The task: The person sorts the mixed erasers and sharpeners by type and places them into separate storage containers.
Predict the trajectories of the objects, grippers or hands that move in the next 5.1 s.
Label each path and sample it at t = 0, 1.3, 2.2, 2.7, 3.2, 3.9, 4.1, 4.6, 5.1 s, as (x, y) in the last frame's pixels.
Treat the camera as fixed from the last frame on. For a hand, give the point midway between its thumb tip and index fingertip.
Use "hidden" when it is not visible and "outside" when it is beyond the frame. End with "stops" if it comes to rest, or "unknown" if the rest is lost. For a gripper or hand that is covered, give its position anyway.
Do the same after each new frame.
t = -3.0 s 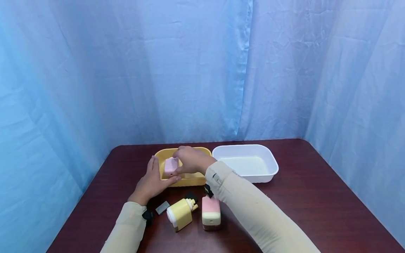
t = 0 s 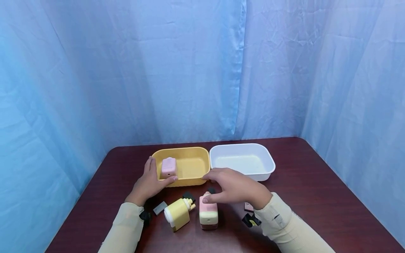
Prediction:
right hand: (206, 188) (211, 206) (212, 209) (213, 208) (212, 208) (212, 208) (212, 208) (212, 204) (212, 201)

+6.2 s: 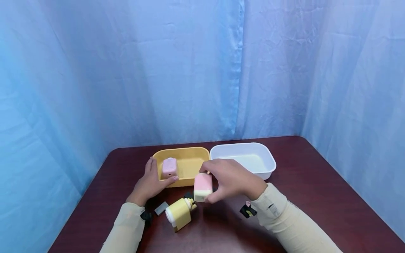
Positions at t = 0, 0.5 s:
right hand: (208, 186) (204, 179)

